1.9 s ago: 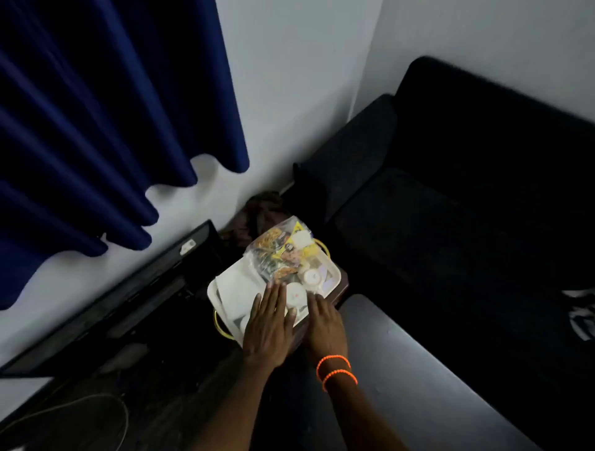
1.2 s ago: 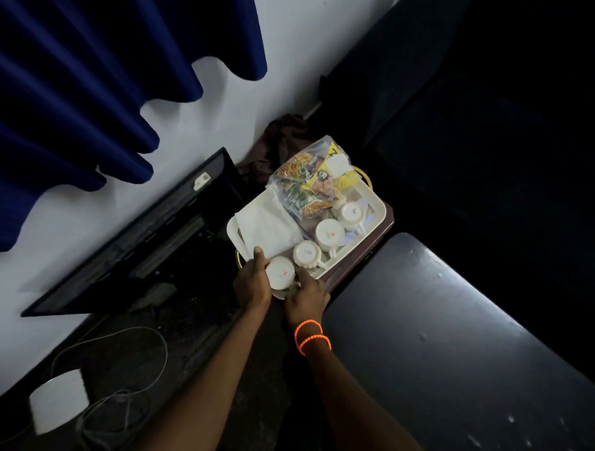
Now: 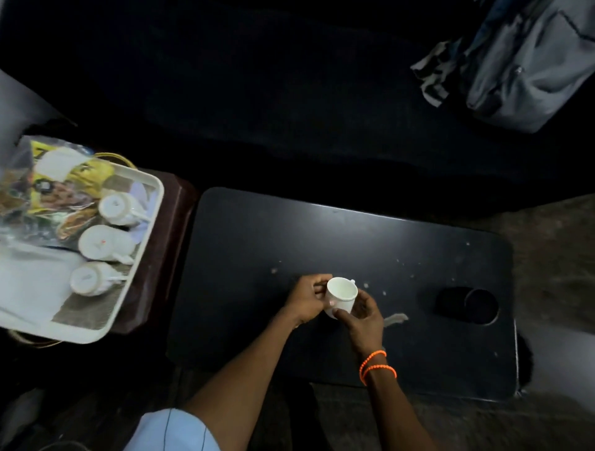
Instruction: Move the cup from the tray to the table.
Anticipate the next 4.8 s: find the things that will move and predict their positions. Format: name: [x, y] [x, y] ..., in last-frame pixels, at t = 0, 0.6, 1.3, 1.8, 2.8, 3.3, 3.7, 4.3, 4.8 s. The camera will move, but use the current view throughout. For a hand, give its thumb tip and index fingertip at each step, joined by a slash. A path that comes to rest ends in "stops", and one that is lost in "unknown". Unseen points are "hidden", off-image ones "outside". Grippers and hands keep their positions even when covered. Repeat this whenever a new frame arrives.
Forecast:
tall white mug: [340, 296] [365, 298] stops
small white patterned cup: [95, 278] [95, 278] [95, 278] [80, 287] [302, 292] [344, 312] stops
left hand: [330, 304]/[327, 279] [343, 309]/[351, 283] [82, 280]/[98, 284] [28, 276]/[72, 279] [292, 308]/[302, 281] [340, 315]/[355, 296] [266, 297]/[283, 278] [64, 237]/[77, 240] [97, 250]/[85, 244]
right hand: [334, 316]/[351, 292] [355, 321]/[379, 312] [137, 294]/[143, 286] [86, 283]/[85, 276] [294, 310]/[314, 293] [332, 326]/[355, 321] [284, 337]/[298, 342] [105, 253]/[127, 233] [124, 242]/[122, 247]

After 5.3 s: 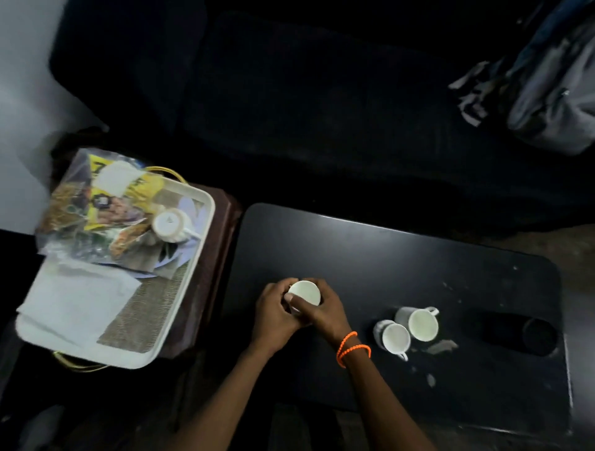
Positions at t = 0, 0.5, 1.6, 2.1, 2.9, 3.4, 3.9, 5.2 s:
tall white mug: [418, 323] [418, 323] [418, 323] [418, 323] [418, 323] [418, 323] [421, 324] [441, 385]
tall white mug: [303, 297] [361, 314] [371, 317] stops
small white patterned cup: [173, 226] [173, 226] [172, 225] [187, 226] [365, 273] [384, 286] stops
left hand: [314, 322]/[300, 285] [374, 338]/[356, 304] [148, 225]/[162, 228] [181, 229]/[166, 220] [364, 294]/[365, 260] [371, 291]/[381, 273] [359, 324]/[356, 309] [432, 372]/[454, 372]
right hand: [287, 296]/[298, 287] [375, 274]/[352, 299] [177, 207]/[186, 216] [209, 198]/[200, 223] [398, 247]/[372, 266] [416, 262]/[403, 290] [443, 320]/[440, 307] [419, 389]/[442, 394]

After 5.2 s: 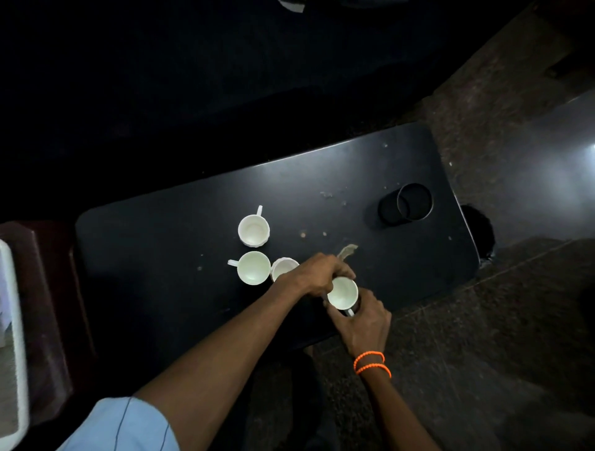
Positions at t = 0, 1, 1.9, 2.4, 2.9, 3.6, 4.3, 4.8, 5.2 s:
small white patterned cup: [284, 269] [285, 273] [271, 328] stops
tall white mug: [253, 268] [253, 268] [253, 268] [253, 268] [253, 268] [253, 268] [253, 267] [247, 249] [247, 242]
small white patterned cup: [254, 231] [254, 231] [254, 231] [254, 231] [255, 230] [301, 226] [309, 229] stops
left hand: [327, 287]/[350, 275] [271, 261]/[291, 257] [263, 308]/[287, 309] [227, 269]/[248, 246] [237, 226]/[244, 221] [282, 234]/[290, 233] [237, 271]/[232, 254] [235, 259]/[242, 240] [231, 251]/[233, 233]
right hand: [327, 306]/[351, 298] [279, 287]/[292, 266] [256, 339]/[280, 325] [273, 303]/[296, 301] [274, 218]/[270, 246] [325, 204]/[302, 220] [277, 234]/[284, 255] [263, 235]/[251, 255] [264, 231]/[255, 248]

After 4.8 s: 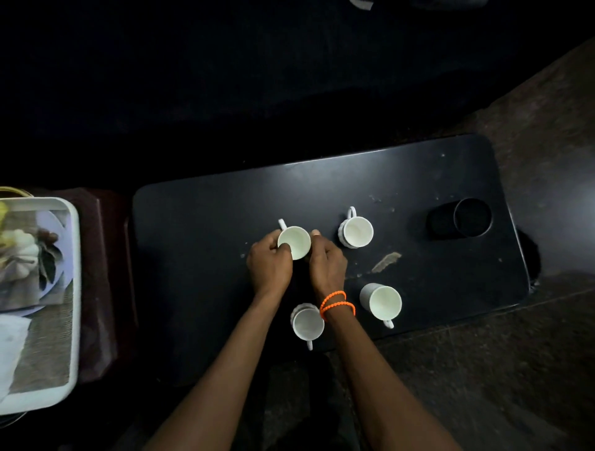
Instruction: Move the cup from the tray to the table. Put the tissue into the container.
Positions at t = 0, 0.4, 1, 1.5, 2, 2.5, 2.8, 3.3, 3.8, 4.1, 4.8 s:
white paper tissue: [11, 352] [11, 352] [11, 352] [11, 352] [11, 352] [11, 352] [11, 352] [11, 352] [31, 324] [63, 298] [171, 242]
left hand: [285, 251]/[292, 234] [280, 243]/[282, 226] [337, 331]/[302, 308] [331, 334]/[303, 310] [315, 298]/[287, 290] [155, 289]/[141, 287] [6, 331]/[2, 333] outside outside outside [134, 250]/[133, 242]
right hand: [315, 231]/[301, 250] [315, 227]/[303, 243] [360, 303]/[390, 284] [356, 311]/[382, 291] [343, 285]/[374, 272] [177, 285]/[192, 260] [61, 320]/[67, 298] outside outside [11, 310]/[10, 306] [156, 256]/[163, 233]

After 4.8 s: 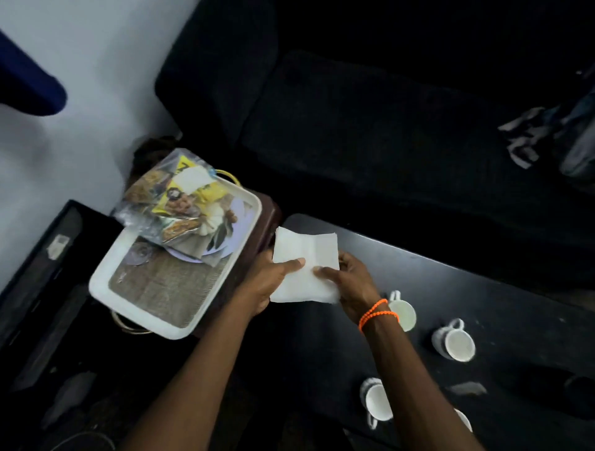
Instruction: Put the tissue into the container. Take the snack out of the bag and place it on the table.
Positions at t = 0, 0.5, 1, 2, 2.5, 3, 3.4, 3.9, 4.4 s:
white paper tissue: [305, 266] [440, 319] outside outside outside [568, 437] [565, 433] stops
black cylindrical container: [561, 391] [561, 391] [561, 391] [561, 391] [552, 406] [526, 421] [520, 415] stops
left hand: [303, 263]/[299, 255] [439, 321]/[433, 318] outside [569, 363]/[563, 378] outside/[557, 392] [559, 398]/[541, 408] [546, 378]/[543, 396] [403, 280]/[389, 280] [207, 214]/[218, 223]
right hand: [314, 275]/[320, 260] [467, 350]/[477, 331] outside outside outside/[587, 419] outside/[565, 435] outside [450, 281]/[453, 280] [228, 219]/[240, 217]

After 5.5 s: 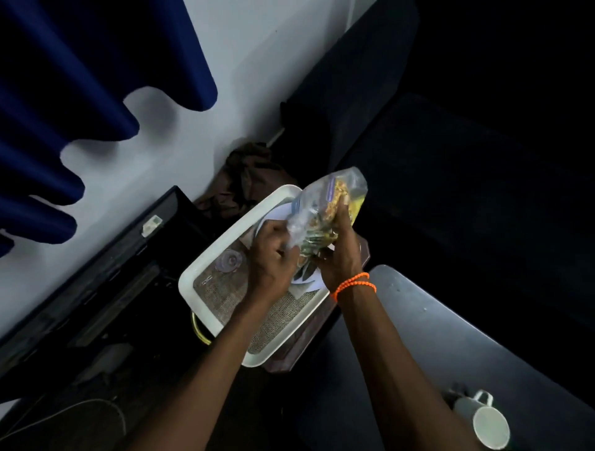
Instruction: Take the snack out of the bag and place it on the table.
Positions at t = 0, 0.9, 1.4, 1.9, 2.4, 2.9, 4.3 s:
clear zip bag of snacks: [325, 212] [421, 348] [440, 361] [451, 365] [424, 360] [404, 343] [398, 344]
white and brown snack packet: hidden hidden hidden [452, 374] [409, 335] [497, 344] [445, 339]
white and green snack packet: hidden hidden hidden hidden hidden [393, 359] [472, 375]
left hand: [293, 245]/[293, 245] [422, 323]/[433, 306] [444, 364]/[435, 355] [454, 352]/[438, 340] [396, 317]/[406, 306] [381, 289]/[380, 285] [368, 312]/[375, 313]
right hand: [341, 198]/[316, 207] [443, 348]/[428, 352] [454, 362]/[457, 368] [477, 377]/[479, 363] [422, 345]/[418, 339] [505, 349]/[512, 340] [459, 380]/[466, 377]

